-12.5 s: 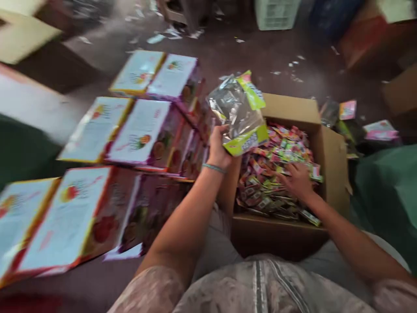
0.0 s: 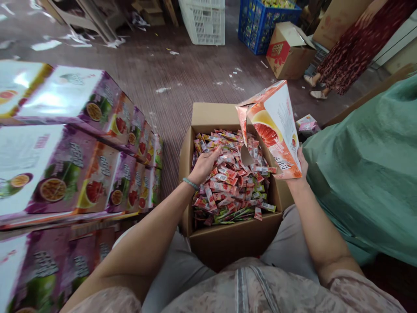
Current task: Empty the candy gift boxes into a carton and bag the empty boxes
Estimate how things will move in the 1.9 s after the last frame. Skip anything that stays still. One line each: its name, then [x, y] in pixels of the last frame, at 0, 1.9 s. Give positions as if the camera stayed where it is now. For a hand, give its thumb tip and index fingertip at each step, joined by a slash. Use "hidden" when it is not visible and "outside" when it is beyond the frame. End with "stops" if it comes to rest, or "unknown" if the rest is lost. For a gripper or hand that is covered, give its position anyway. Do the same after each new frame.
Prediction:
orange grapefruit candy gift box: [270, 130] [271, 121]

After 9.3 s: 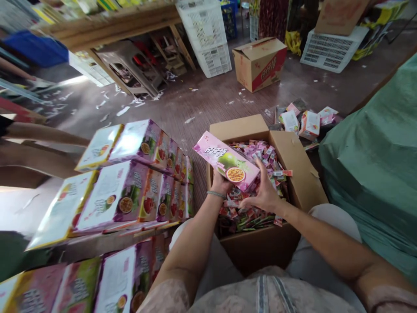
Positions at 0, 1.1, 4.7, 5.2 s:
purple passion fruit candy gift box: [227, 162] [259, 143] [240, 153] [311, 109]
right hand: [241, 197]/[255, 158] [285, 152]/[299, 123] [269, 154]/[267, 150] [307, 137]/[298, 139]

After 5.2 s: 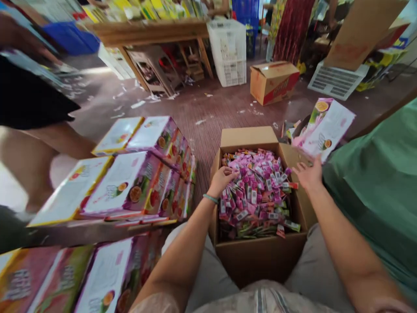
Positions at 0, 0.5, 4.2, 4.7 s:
purple passion fruit candy gift box: [324, 130] [311, 139] stops
left hand: [237, 170]/[231, 172] [229, 172]/[226, 172] [261, 250]/[258, 218] [266, 239]/[264, 217]
right hand: [316, 154]/[306, 155] [240, 196]/[237, 179] unknown

